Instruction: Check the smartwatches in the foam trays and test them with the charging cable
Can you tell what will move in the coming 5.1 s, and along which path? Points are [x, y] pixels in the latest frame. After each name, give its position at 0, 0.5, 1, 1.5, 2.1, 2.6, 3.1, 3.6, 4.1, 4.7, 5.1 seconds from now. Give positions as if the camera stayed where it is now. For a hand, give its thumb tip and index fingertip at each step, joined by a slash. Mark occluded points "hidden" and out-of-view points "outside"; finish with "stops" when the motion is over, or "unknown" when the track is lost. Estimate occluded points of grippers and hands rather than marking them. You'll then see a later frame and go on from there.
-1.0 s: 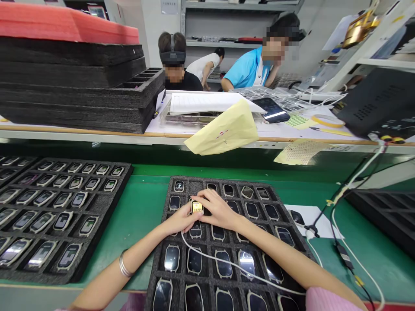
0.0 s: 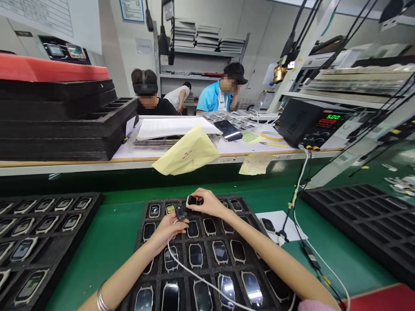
black charging puck with white cable: [181, 212] [176, 220] [175, 223] [176, 225] [176, 224] [178, 214] [187, 216] [191, 223] [187, 226] [190, 226] [189, 229]
smartwatch with white watch face: [193, 201] [181, 212] [179, 217] [179, 219] [179, 218] [187, 199] [186, 206] stops
silver smartwatch with dark screen: [200, 203] [200, 203] [200, 203] [200, 203] [200, 203] [201, 204] [203, 205] [197, 216] [189, 219] [193, 221] [193, 223]
left hand: [190, 222]/[187, 214] [188, 222]/[186, 215] [186, 219]/[185, 221] [183, 223]/[184, 225] [184, 220]/[184, 221] [186, 219]/[186, 212] [195, 221]/[191, 220] [205, 229]/[200, 218] [196, 222]/[193, 223] [197, 225]/[194, 232] [199, 227]/[196, 227]
right hand: [188, 208]/[187, 201] [183, 220]/[177, 207] [180, 226]/[174, 212] [183, 228]/[175, 213] [182, 231]/[174, 211] [185, 210]/[182, 198] [204, 212]/[200, 205] [198, 223]/[194, 211] [189, 227]/[186, 216] [192, 235]/[190, 217] [194, 236]/[189, 217]

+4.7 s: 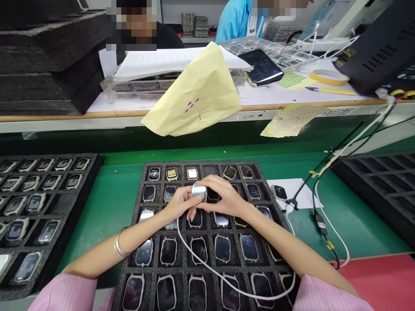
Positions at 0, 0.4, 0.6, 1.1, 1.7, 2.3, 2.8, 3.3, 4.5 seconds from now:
black charging puck with white cable: [195, 195] [194, 198] [195, 196] [194, 193] [196, 206] [197, 201] [197, 199] [194, 198] [199, 203]
silver smartwatch with dark screen: [199, 192] [198, 194] [198, 191] [198, 189] [199, 203] [201, 196] [200, 195] [199, 194] [203, 202]
left hand: [204, 196]/[200, 200] [205, 198]/[202, 196] [202, 193]/[201, 203] [201, 189]/[201, 202] [203, 206]/[204, 208] [206, 202]/[206, 202] [202, 197]/[200, 196] [201, 197]/[199, 194] [209, 206]/[200, 207]
right hand: [197, 204]/[195, 186] [199, 206]/[194, 187] [197, 202]/[195, 185] [195, 199]/[195, 185] [208, 205]/[196, 195] [202, 188]/[198, 192] [198, 205]/[192, 185] [200, 209]/[192, 184] [277, 195]/[284, 186]

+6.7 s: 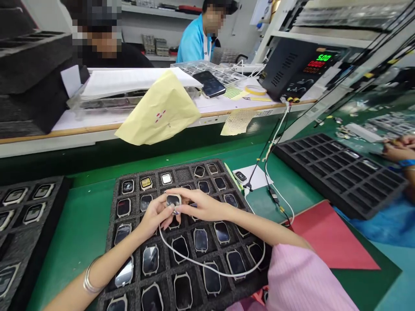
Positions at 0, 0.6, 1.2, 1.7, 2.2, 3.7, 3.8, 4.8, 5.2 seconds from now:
black charging puck with white cable: [171, 206] [171, 205] [172, 208] [171, 204] [171, 208] [188, 191] [188, 190] [184, 199] [185, 200]
silver smartwatch with dark screen: [173, 201] [177, 201] [177, 204] [176, 200] [174, 204] [241, 175] stops
silver smartwatch with dark screen: [199, 171] [199, 171] [199, 171] [199, 171] [199, 171] [200, 170] [199, 170] [188, 197] [188, 197]
left hand: [174, 204]/[176, 203] [177, 203]/[173, 205] [175, 204]/[179, 199] [175, 201]/[171, 203] [176, 204]/[175, 201] [196, 199]/[194, 195] [195, 201]/[194, 195] [194, 200]/[193, 201] [195, 200]/[190, 204]
right hand: [178, 208]/[165, 191] [178, 202]/[166, 189] [179, 203]/[166, 192] [176, 212]/[166, 189] [173, 214]/[167, 193] [198, 176]/[200, 170] [197, 175]/[200, 169] [188, 205]/[184, 193] [189, 206]/[185, 193]

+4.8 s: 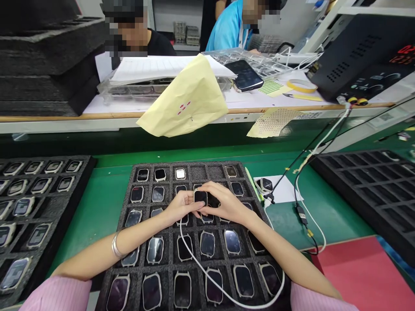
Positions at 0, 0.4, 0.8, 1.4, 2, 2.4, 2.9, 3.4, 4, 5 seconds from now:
silver smartwatch with dark screen: [200, 198] [201, 198] [201, 198] [201, 198] [201, 198] [215, 178] [217, 171] stops
silver smartwatch with dark screen: [231, 172] [231, 172] [231, 172] [231, 172] [231, 172] [231, 171] [232, 171] [211, 190] [200, 193] [200, 196]
left hand: [208, 203]/[205, 202] [208, 203]/[202, 206] [208, 202]/[203, 204] [208, 202]/[203, 205] [210, 204]/[203, 205] [209, 202]/[210, 197] [209, 204]/[207, 200] [210, 213]/[207, 198] [208, 198]/[200, 202] [207, 203]/[202, 202]
right hand: [200, 206]/[197, 192] [201, 207]/[198, 193] [200, 209]/[197, 192] [201, 209]/[197, 192] [200, 208]/[197, 194] [212, 185]/[211, 173] [234, 176]/[227, 168] [214, 194]/[211, 182] [201, 200]/[197, 189] [201, 206]/[196, 190]

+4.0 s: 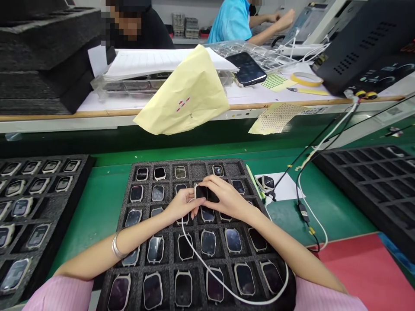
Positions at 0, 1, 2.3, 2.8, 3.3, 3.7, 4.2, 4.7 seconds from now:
left hand: [209, 198]/[201, 201] [208, 204]/[203, 202] [207, 200]/[203, 201] [208, 201]/[203, 201] [208, 201]/[203, 201] [206, 199]/[208, 195] [204, 197]/[206, 190] [204, 193]/[204, 196]

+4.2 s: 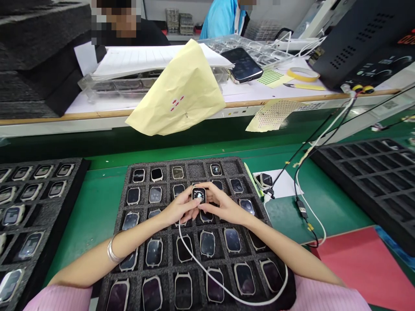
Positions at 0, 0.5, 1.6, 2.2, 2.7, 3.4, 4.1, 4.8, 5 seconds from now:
black charging puck with white cable: [196, 199] [195, 197] [195, 202] [196, 198] [194, 203] [194, 211] [195, 207] [203, 205] [202, 201]
silver smartwatch with dark screen: [199, 195] [197, 192] [198, 199] [198, 193] [198, 199] [197, 208] [199, 203] [276, 182] [273, 179]
left hand: [201, 198]/[204, 190] [201, 194]/[202, 197] [201, 203]/[198, 202] [201, 192]/[199, 204] [201, 203]/[200, 202] [200, 213]/[199, 211] [201, 205]/[202, 203] [209, 218]/[209, 208] [209, 216]/[208, 207]
right hand: [200, 205]/[195, 188] [197, 202]/[194, 187] [199, 212]/[194, 192] [199, 199]/[193, 187] [199, 210]/[194, 192] [205, 212]/[192, 198] [196, 216]/[188, 189] [266, 184]/[265, 172] [247, 189]/[241, 181]

